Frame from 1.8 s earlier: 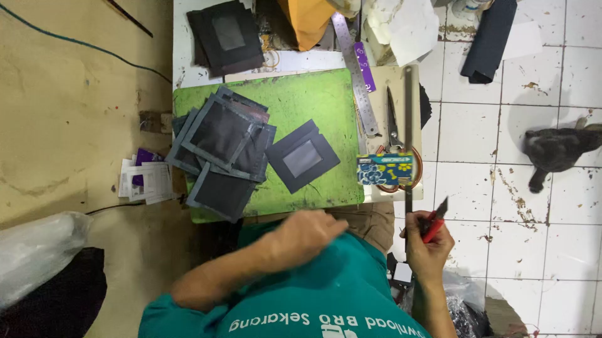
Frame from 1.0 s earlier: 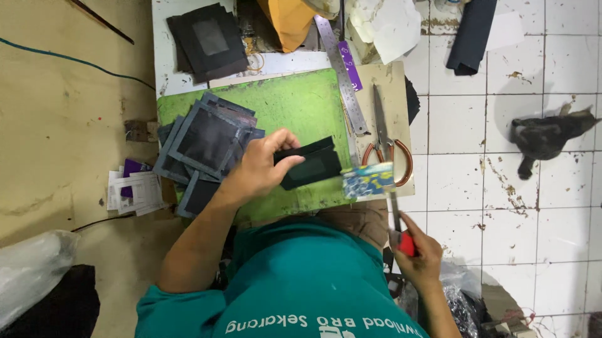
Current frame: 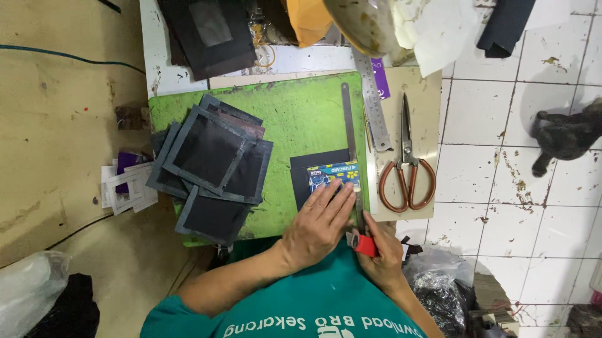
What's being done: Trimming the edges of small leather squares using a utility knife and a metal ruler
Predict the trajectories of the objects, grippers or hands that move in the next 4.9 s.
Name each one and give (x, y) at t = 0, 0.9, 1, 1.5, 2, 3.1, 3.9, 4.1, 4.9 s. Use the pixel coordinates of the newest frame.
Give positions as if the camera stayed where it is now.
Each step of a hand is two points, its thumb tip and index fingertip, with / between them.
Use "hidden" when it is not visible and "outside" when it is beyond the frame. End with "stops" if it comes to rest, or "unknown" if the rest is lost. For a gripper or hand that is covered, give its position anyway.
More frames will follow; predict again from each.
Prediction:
left hand: (353, 221)/(356, 195) (351, 216)/(352, 185) (351, 216)/(352, 185) (351, 216)/(352, 186) (350, 214)/(353, 185) stops

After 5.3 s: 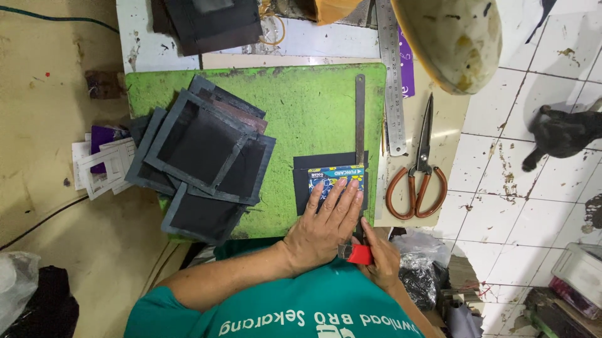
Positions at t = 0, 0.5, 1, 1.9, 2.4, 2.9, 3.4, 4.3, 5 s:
red utility knife: (357, 253) (359, 252) (357, 252) (367, 248) (369, 248) (396, 242) (386, 201) (372, 242) (378, 196)
thin metal ruler with attached blue card: (357, 175) (351, 178) (355, 182) (408, 240) (409, 257) (412, 280) (402, 274) (401, 253) (399, 274)
left hand: (347, 223)/(362, 194) (345, 224)/(361, 195) (336, 224)/(363, 196) (362, 205)/(365, 189) (363, 218)/(368, 187) (361, 214)/(365, 182) (361, 213)/(364, 182) (360, 211)/(361, 177) (360, 211)/(364, 182)
right hand: (352, 241)/(365, 222) (353, 242)/(365, 222) (356, 242)/(366, 223) (359, 245)/(365, 225) (358, 245)/(364, 225) (384, 249)/(396, 225) (379, 228)/(393, 199) (374, 285)/(382, 260) (377, 226)/(386, 191)

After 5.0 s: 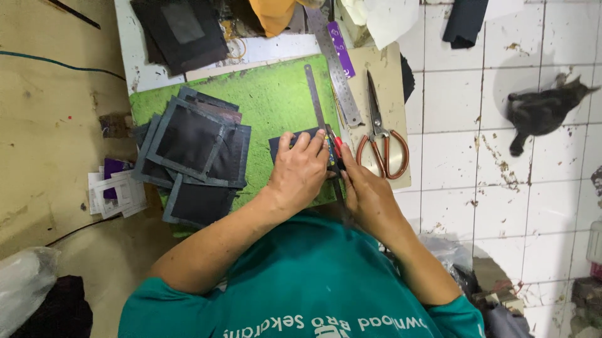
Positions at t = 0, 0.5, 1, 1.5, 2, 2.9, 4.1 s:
red utility knife: (337, 147) (353, 203) (337, 145) (358, 190) (358, 200) (361, 172) (321, 200)
black leather square with window: (303, 157) (303, 157) (303, 157) (303, 157) (299, 157) (263, 161) (263, 168)
left hand: (332, 175)/(327, 144) (333, 176)/(326, 145) (330, 174)/(327, 147) (331, 180)/(327, 147) (290, 163)/(274, 139) (236, 147)/(229, 137) (283, 187)/(284, 173)
right hand: (343, 175)/(341, 141) (367, 238)/(364, 205) (344, 173)/(340, 139) (362, 223)/(361, 187) (338, 212)/(361, 186) (351, 186)/(365, 178) (332, 225)/(324, 200)

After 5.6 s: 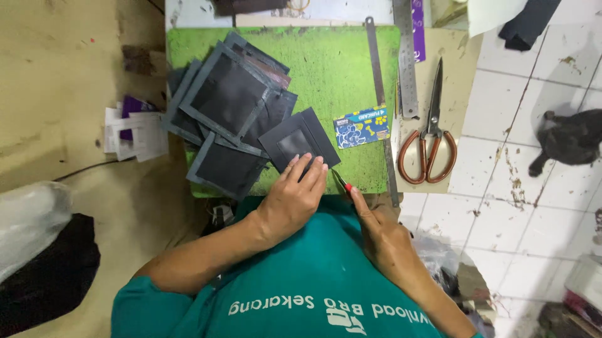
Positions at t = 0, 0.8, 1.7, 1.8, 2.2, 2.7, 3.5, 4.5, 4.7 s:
red utility knife: (347, 188) (407, 218) (345, 197) (344, 197) (344, 197) (344, 198) (351, 208) (385, 209) (402, 204)
black leather square with window: (298, 145) (351, 133) (341, 141) (341, 141) (342, 140) (342, 140) (341, 141) (295, 24) outside
left hand: (319, 184)/(327, 168) (343, 159)/(344, 144) (330, 158)/(309, 120) (331, 158)/(309, 120) (330, 158)/(308, 120) (331, 158)/(308, 122) (331, 159)/(308, 121) (254, 32)/outside outside
right hand: (370, 228)/(354, 192) (389, 236)/(410, 205) (351, 223)/(348, 202) (352, 223)/(347, 202) (355, 224)/(347, 201) (352, 228)/(348, 201) (361, 227)/(344, 201) (372, 226)/(383, 200) (384, 213)/(394, 207)

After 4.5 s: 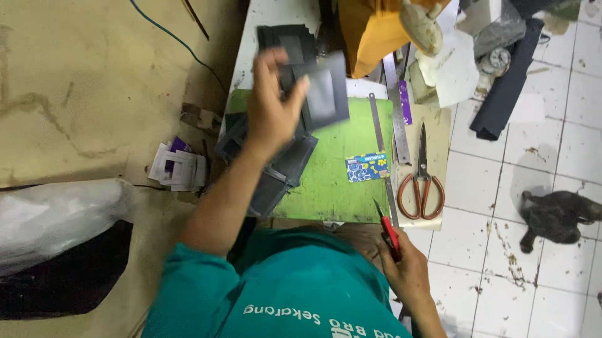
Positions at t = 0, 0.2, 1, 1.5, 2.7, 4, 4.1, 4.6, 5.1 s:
red utility knife: (388, 231) (403, 228) (402, 213) (400, 218) (390, 237) (433, 286) (431, 283) (390, 246) (379, 236)
thin metal ruler with attached blue card: (377, 166) (377, 166) (376, 167) (371, 171) (372, 182) (420, 213) (416, 209) (375, 184) (370, 169)
black leather square with window: (318, 93) (292, 56) (300, 56) stops
black leather square with window: (268, 133) (268, 133) (268, 133) (268, 133) (272, 133) (352, 179) (348, 181) (354, 166) (348, 175)
left hand: (306, 82)/(286, 57) (297, 46)/(274, 15) (430, 315)/(464, 285) outside/(462, 328) (272, 123)/(264, 109) (353, 161)/(366, 156) (355, 161)/(367, 159) (376, 174)/(376, 164) (364, 196)/(376, 183)
right hand: (378, 246)/(386, 223) (388, 236)/(396, 232) (386, 218)/(402, 217) (377, 225)/(384, 225) (370, 244)/(379, 223) (414, 268)/(429, 252) (411, 266)/(425, 249) (375, 237)/(386, 219) (364, 233)/(377, 213)

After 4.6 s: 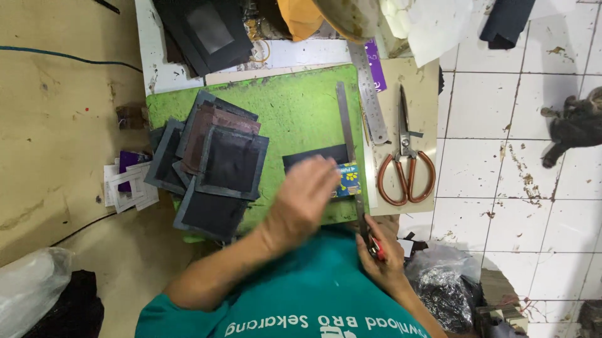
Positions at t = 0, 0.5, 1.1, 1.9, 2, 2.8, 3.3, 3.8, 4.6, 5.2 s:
red utility knife: (375, 248) (362, 237) (363, 240) stops
thin metal ruler with attached blue card: (351, 177) (341, 166) stops
left hand: (339, 188)/(339, 171) (335, 205)/(348, 184) (338, 207)/(347, 179) stops
right hand: (358, 238)/(368, 217) (346, 232)/(357, 210) (348, 233)/(358, 213) stops

